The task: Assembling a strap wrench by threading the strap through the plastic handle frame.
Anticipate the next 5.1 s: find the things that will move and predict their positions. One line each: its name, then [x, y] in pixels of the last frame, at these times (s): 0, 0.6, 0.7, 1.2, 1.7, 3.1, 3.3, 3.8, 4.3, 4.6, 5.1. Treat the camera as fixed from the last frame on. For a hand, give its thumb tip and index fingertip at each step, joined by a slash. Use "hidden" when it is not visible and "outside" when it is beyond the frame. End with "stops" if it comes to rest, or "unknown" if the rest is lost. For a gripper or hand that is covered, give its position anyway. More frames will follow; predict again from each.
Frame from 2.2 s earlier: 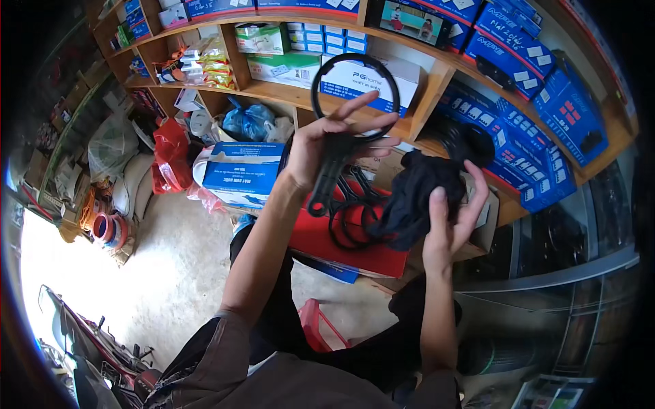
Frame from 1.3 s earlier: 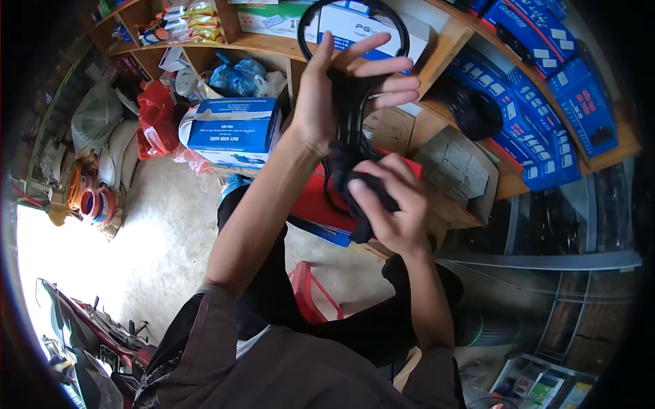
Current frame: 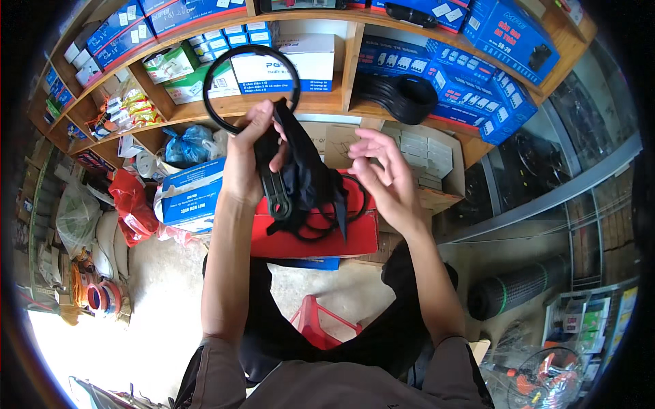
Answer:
black plastic ring wrench: [262, 135] [304, 141] [309, 148] [322, 156] [317, 153] [285, 140] [298, 146] [310, 148] [299, 150] [303, 147] [297, 152]
black cloth: [305, 174] [361, 199] [355, 199] [348, 194] [342, 205] [354, 198] [332, 210] [323, 209] [314, 221] [320, 220] [340, 222]
left hand: [276, 106]/[285, 121] [317, 118]/[327, 132] [332, 122]/[338, 142] [354, 144]/[356, 153] [356, 138]/[353, 148] [246, 93]/[322, 95] [263, 97]/[336, 102] [276, 103]/[331, 117] [267, 106]/[315, 121] [271, 102]/[321, 121] [240, 100]/[333, 108]
right hand: [355, 168]/[362, 134] [354, 157]/[360, 147] [354, 156]/[363, 146] [369, 147]/[372, 121] [361, 148]/[363, 137] [346, 169]/[348, 153] [330, 178]/[326, 166] [321, 182]/[314, 169] [323, 185]/[309, 174] [327, 183]/[314, 174] [331, 185]/[340, 169]

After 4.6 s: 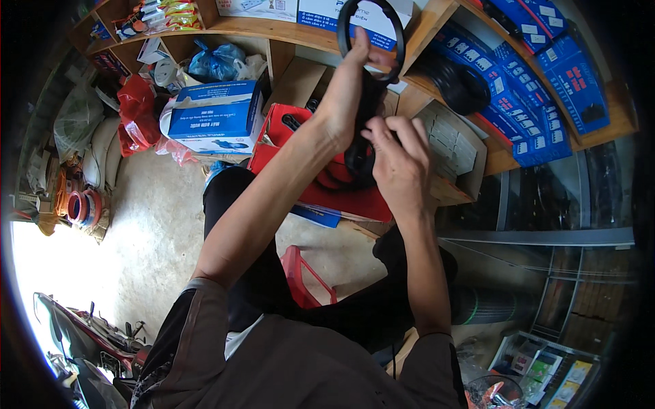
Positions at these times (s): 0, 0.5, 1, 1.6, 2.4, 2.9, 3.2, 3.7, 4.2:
black plastic ring wrench: [370, 88] [376, 87] [369, 83] [362, 77] [395, 103] [415, 134] [406, 111] [391, 94] [398, 100]
black cloth: [362, 170] [393, 178] [368, 166] [370, 173] [429, 166] [442, 168] [458, 156] [460, 150] [479, 130]
left hand: [358, 29]/[396, 71] [337, 9]/[428, 62] [355, 25]/[406, 63] [348, 24]/[393, 41] [439, 107]/[434, 112] [449, 160]/[441, 145] [444, 132]/[427, 132] [442, 97]/[426, 73] [442, 97]/[439, 106]
right hand: [380, 133]/[374, 119] [398, 136]/[412, 123] [380, 129]/[386, 118] [376, 139]/[376, 126] [457, 131]/[450, 125] [497, 135]/[503, 130] [527, 151]/[530, 147] [548, 132]/[537, 116] [527, 134]/[554, 115]

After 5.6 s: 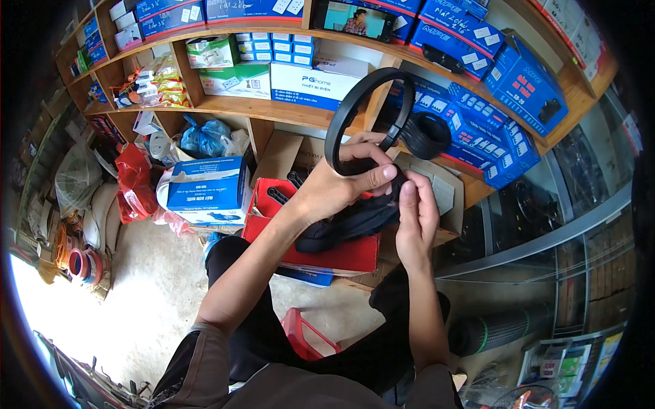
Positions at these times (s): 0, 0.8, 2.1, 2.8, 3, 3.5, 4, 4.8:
black plastic ring wrench: [356, 169] [357, 173] [367, 180] [326, 152] [329, 157] [336, 163] [325, 147] [338, 154]
black cloth: [360, 219] [385, 214] [383, 226] [370, 228] [354, 234] [340, 228] [331, 235] [340, 239]
left hand: [395, 173]/[388, 174] [395, 175]/[400, 170] [402, 180]/[401, 171] [312, 100]/[366, 118] [289, 100]/[370, 122] [300, 106]/[361, 139] [286, 103]/[346, 130] [330, 108]/[349, 152]
right hand: [406, 184]/[394, 174] [410, 183]/[415, 166] [410, 182]/[416, 169] [388, 197]/[383, 190] [367, 201]/[366, 199] [342, 197]/[348, 197] [335, 181]/[340, 179] [345, 204]/[353, 203]

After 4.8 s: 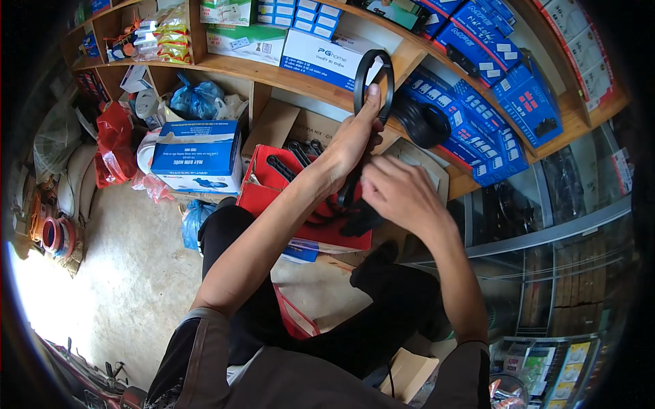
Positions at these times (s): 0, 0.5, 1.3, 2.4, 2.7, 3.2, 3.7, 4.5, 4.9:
black plastic ring wrench: [369, 131] [376, 131] [384, 132] [378, 137] [388, 144] [389, 149] [386, 146] [384, 149] [379, 148]
black cloth: [362, 215] [401, 198] [399, 204] [389, 214] [397, 203] [391, 212] [389, 206] [386, 207] [378, 208]
left hand: [374, 85]/[378, 131] [410, 132]/[404, 139] [397, 111]/[412, 135] [378, 101]/[408, 118] [378, 95]/[419, 128] [373, 94]/[415, 124] [373, 93]/[404, 130] [380, 95]/[404, 137] [380, 100]/[393, 132]
right hand: [371, 180]/[379, 180] [415, 148]/[422, 143] [428, 166]/[426, 163] [399, 143]/[409, 141] [417, 142]/[423, 141] [405, 158]/[412, 152] [399, 153]/[405, 152] [396, 168]/[400, 166] [385, 168]/[391, 164]

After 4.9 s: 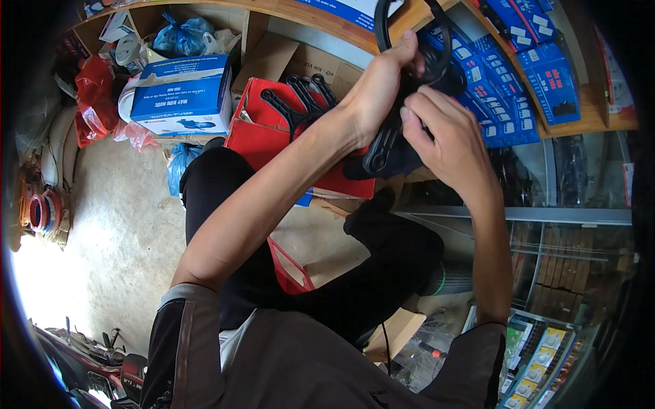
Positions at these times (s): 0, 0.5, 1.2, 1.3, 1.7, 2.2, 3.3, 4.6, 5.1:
black plastic ring wrench: [405, 86] [410, 77] [405, 72] [405, 70] [409, 73] [394, 57] [416, 78] [421, 69] [425, 72]
black cloth: [399, 157] [405, 155] [405, 145] [404, 143] [377, 163] [417, 139] [413, 152] [402, 152] [396, 150]
left hand: [413, 32]/[424, 70] [422, 37]/[430, 60] [422, 31]/[437, 49] [424, 33]/[437, 49] [432, 46]/[434, 41] [399, 6]/[432, 31] outside/[447, 62] [391, 11]/[445, 59] [399, 22]/[439, 61]
right hand: [411, 111]/[420, 107] [417, 97]/[422, 92] [415, 87]/[421, 86] [416, 85]/[423, 84] [430, 74]/[430, 77] [459, 101]/[444, 97] [432, 93]/[442, 86] [426, 97]/[435, 89] [424, 88]/[426, 82]

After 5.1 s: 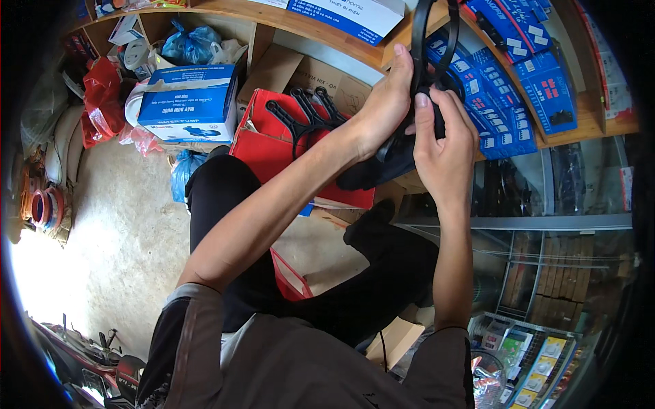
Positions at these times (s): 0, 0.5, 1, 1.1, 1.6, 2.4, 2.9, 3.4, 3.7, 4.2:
black cloth: [393, 162] [411, 159] [408, 161] [409, 159] [407, 154] [390, 160] [389, 160] [382, 160] [385, 164] [424, 159]
left hand: [397, 41]/[436, 77] [410, 47]/[443, 95] [412, 52]/[444, 97] [411, 50]/[446, 92] [411, 48]/[441, 99] [413, 55]/[429, 113] [416, 57]/[429, 111] [408, 53]/[429, 107] [413, 61]/[432, 112] [398, 43]/[448, 94]
right hand: [420, 103]/[422, 97] [432, 112]/[440, 100] [426, 109]/[432, 99] [427, 103]/[431, 91] [430, 106]/[432, 95] [423, 111]/[427, 99] [424, 107]/[428, 102] [421, 97]/[422, 89] [425, 97]/[428, 86] [467, 110]/[460, 104]

